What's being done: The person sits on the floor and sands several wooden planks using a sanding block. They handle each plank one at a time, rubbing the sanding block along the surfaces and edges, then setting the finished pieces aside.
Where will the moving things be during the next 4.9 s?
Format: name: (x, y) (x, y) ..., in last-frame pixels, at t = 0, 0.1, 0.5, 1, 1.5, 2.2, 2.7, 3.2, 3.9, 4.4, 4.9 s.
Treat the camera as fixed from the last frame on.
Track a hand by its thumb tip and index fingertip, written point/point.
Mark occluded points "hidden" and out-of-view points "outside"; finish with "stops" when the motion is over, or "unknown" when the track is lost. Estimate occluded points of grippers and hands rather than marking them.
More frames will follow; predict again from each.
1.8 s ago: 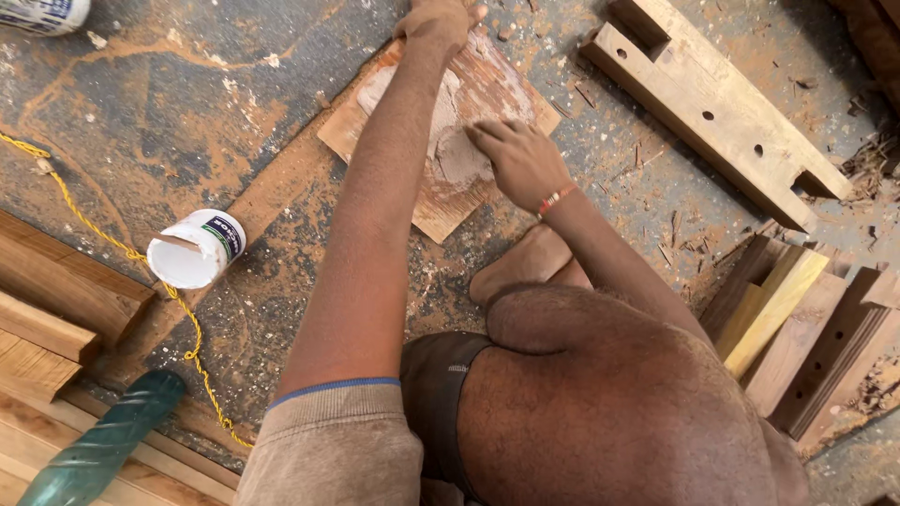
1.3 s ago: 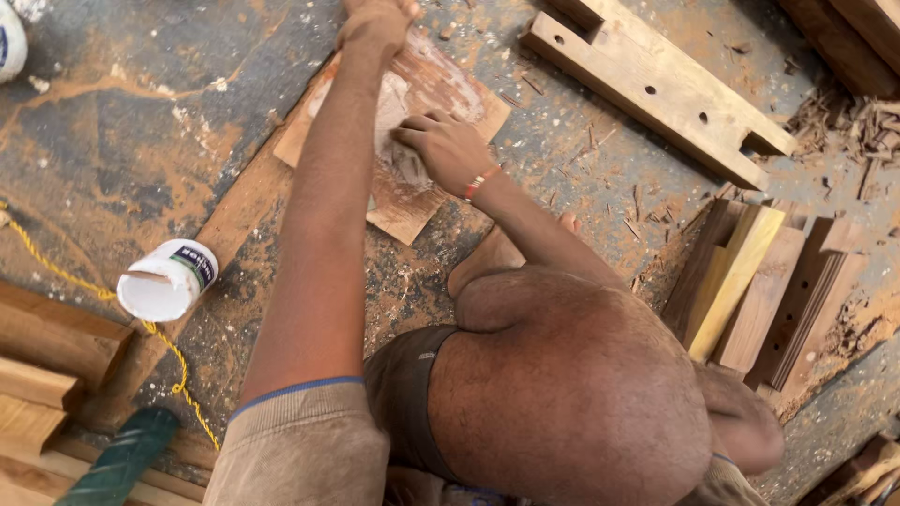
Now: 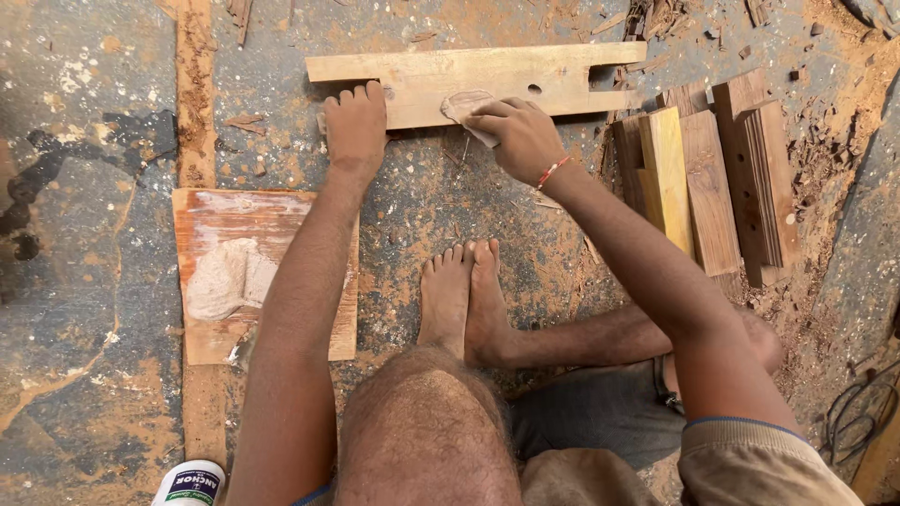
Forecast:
flat metal putty scraper: (478, 124) (491, 134) (478, 114) (473, 110) (501, 94) (553, 85) (525, 126) (488, 78) (533, 121) (534, 98) (532, 110)
left hand: (377, 130)/(370, 98) (372, 121)/(373, 100) (397, 137)/(372, 94) stops
right hand: (483, 137)/(467, 122) (500, 133)/(475, 132) (486, 110)/(464, 118) (479, 130)/(459, 93) (496, 96)/(495, 92) (549, 100)/(548, 70) (550, 131)/(531, 115) (488, 82)/(492, 78) (538, 132)/(528, 107) (543, 97)/(524, 99) (548, 135)/(535, 84)

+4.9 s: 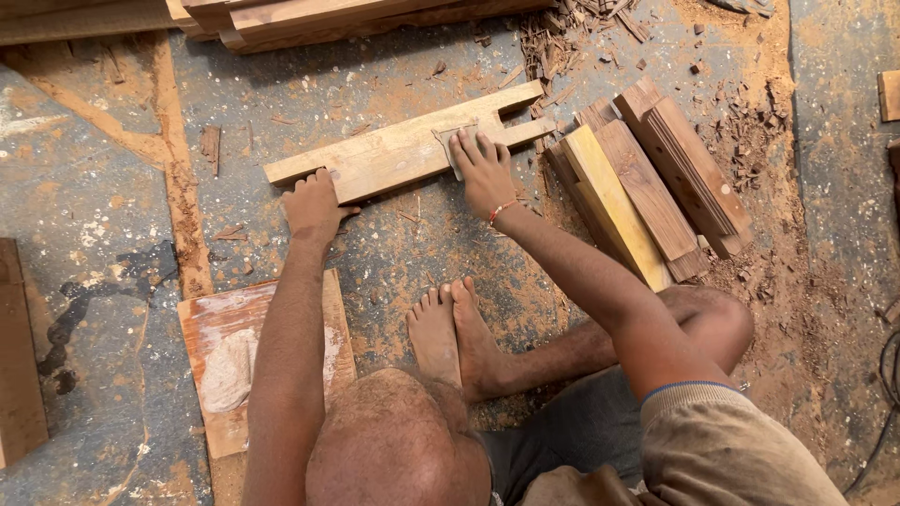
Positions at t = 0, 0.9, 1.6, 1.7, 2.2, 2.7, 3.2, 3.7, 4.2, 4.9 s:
pale wooden plank with notched ends: (408, 152) (410, 142) (404, 140) (408, 144) (406, 139) (407, 145) (410, 139) (411, 145) (408, 141) (414, 124)
flat metal putty scraper: (458, 152) (423, 152) (473, 121) (485, 124) (484, 128) (462, 147) (454, 158) (461, 139) (455, 150) (489, 142)
left hand: (357, 210)/(319, 181) (360, 208)/(323, 179) (359, 206)/(321, 177) (358, 209)/(321, 177) (359, 206)/(320, 176) (360, 206)/(323, 175) (362, 209)/(325, 181) (360, 210)/(325, 181) (362, 209)/(323, 181) (349, 153)/(312, 160)
right hand: (480, 168)/(453, 130) (420, 152)/(424, 142) (492, 142)/(476, 132) (497, 125)/(480, 122) (503, 131)/(484, 129) (476, 139)/(459, 137) (460, 174)/(448, 145) (465, 138)/(467, 131) (450, 144)/(448, 152) (484, 141)/(485, 116)

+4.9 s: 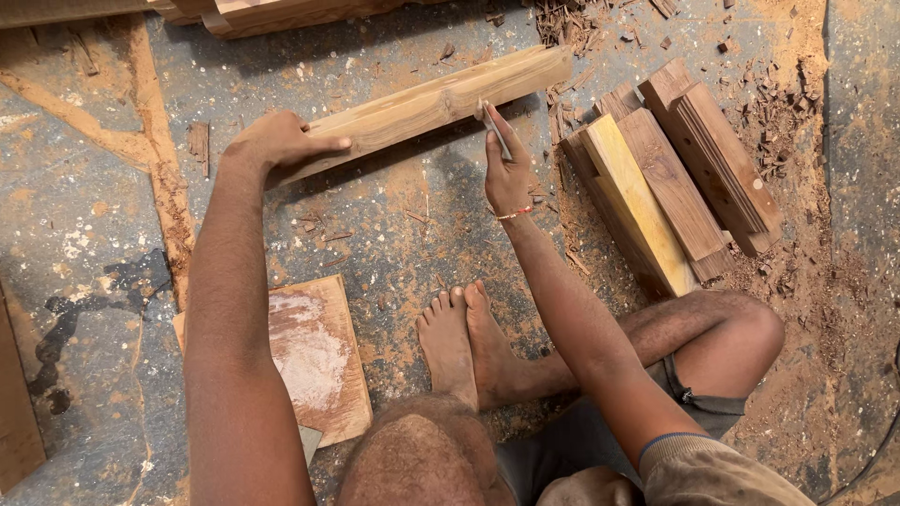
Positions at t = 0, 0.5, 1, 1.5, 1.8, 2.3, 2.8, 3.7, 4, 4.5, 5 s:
pale wooden plank with notched ends: (415, 112) (406, 99) (409, 104) (411, 97) (405, 106) (391, 118) (397, 117) (381, 119) (388, 120) (396, 117) (400, 119)
flat metal putty scraper: (495, 132) (448, 87) (455, 69) (370, 101) (449, 72) (374, 131) (320, 181) (368, 138) (352, 125) (280, 181) (391, 110)
left hand: (345, 144)/(305, 151) (317, 101)/(305, 148) (301, 94)/(290, 143) (287, 87)/(285, 127) (273, 89)/(276, 131) (179, 115)/(223, 132) (220, 133)/(226, 141) (208, 133)/(212, 138) (204, 139)/(216, 143) (183, 141)/(235, 136) (191, 140)/(231, 140)
right hand: (490, 131)/(491, 104) (459, 110)/(441, 68) (450, 73)/(443, 58) (366, 117)/(368, 104) (439, 68)/(436, 68) (373, 138)/(358, 109) (341, 191)/(311, 186) (388, 143)/(364, 141) (351, 129)/(363, 128) (283, 196)/(287, 190) (388, 114)/(377, 98)

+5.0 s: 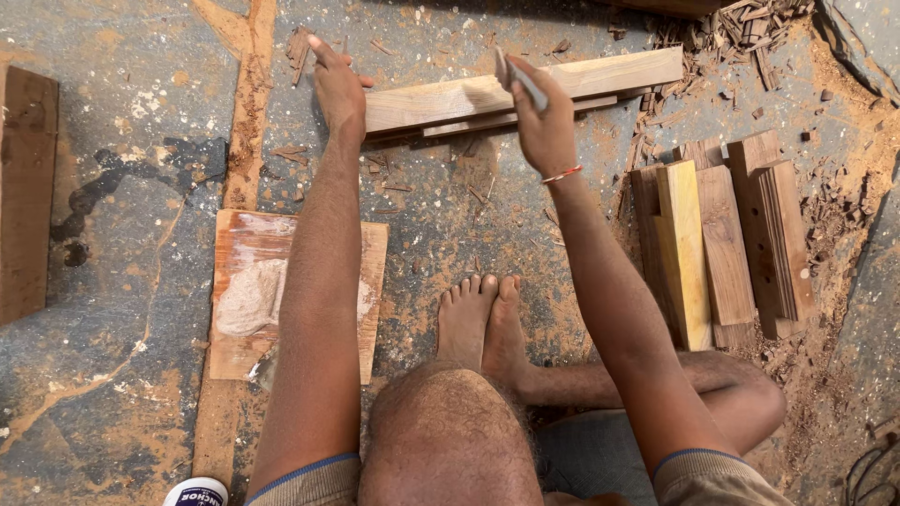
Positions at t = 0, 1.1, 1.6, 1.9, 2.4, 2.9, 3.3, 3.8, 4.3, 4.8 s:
pale wooden plank with notched ends: (509, 96) (517, 99) (507, 103) (522, 96) (556, 84) (523, 110) (512, 101) (519, 105) (519, 85) (486, 67)
flat metal putty scraper: (520, 83) (487, 101) (626, 82) (702, 75) (703, 115) (736, 92) (620, 133) (519, 184) (563, 198) (577, 189)
left hand: (311, 42)/(340, 56) (320, 40)/(346, 59) (329, 30)/(346, 47) (378, 29)/(375, 54) (460, 94)/(430, 80) (434, 78)/(399, 101) (423, 56)/(394, 91) (424, 61)/(392, 91) (426, 105)/(399, 91) (402, 65)/(380, 107)
right hand: (517, 87)/(511, 67) (504, 102)/(488, 114) (647, 90)/(619, 92) (696, 81)/(703, 50) (700, 126)/(712, 110) (743, 100)/(741, 81) (629, 139)/(619, 121) (526, 192)/(517, 180) (571, 201)/(562, 185) (585, 198)/(575, 181)

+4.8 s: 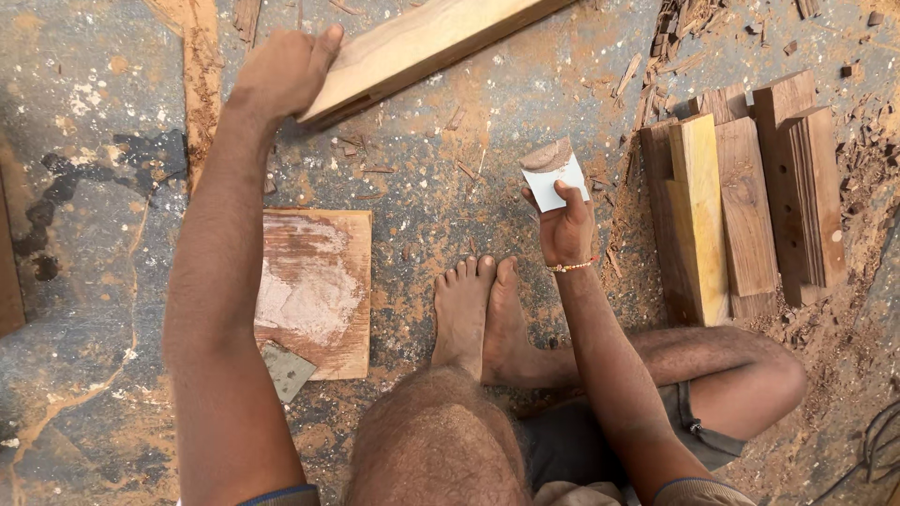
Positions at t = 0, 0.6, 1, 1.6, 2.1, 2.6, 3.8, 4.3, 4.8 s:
pale wooden plank with notched ends: (443, 35) (423, 38) (446, 30) (457, 59) (459, 54) (449, 72) (449, 43) (453, 48) (454, 40)
flat metal putty scraper: (554, 177) (528, 180) (514, 182) (473, 174) (382, 120) (384, 121) (369, 69) (367, 105) (354, 157)
left hand: (340, 42)/(324, 91) (214, 28)/(238, 32) (366, 107)/(319, 41) (343, 83)/(330, 90) (288, 105)/(299, 103) (294, 112)/(302, 113) (288, 81)/(297, 83) (293, 81)/(297, 78) (296, 77)/(302, 68)
right hand: (562, 189)/(553, 167) (540, 187)/(528, 164) (528, 188)/(516, 164) (475, 177)/(472, 146) (399, 156)/(369, 117) (406, 121)/(387, 107) (379, 69)/(358, 70) (369, 98)/(355, 98) (373, 160)/(338, 141)

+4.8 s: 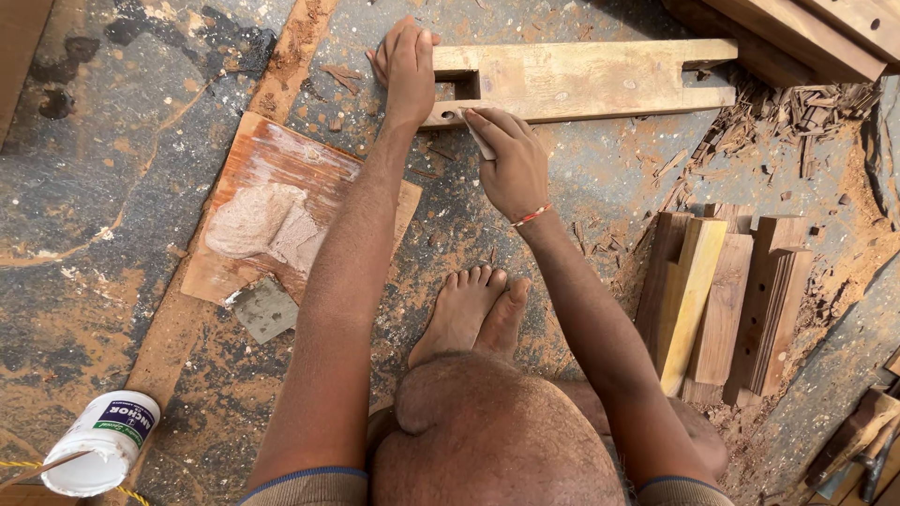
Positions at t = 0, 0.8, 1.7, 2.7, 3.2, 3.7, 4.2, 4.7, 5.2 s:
flat metal putty scraper: (477, 135) (489, 129) (457, 142) (475, 119) (446, 146) (456, 120) (484, 136) (468, 151) (472, 129)
left hand: (425, 41)/(427, 36) (424, 49)/(419, 33) (430, 47)/(427, 56) stops
right hand: (491, 145)/(472, 114) (499, 151)/(489, 120) (451, 159)/(444, 117) (471, 124)/(468, 107) (443, 163)/(438, 126) (455, 135)/(461, 123) (481, 149)/(474, 112) (464, 157)/(460, 147) (471, 140)/(469, 140)

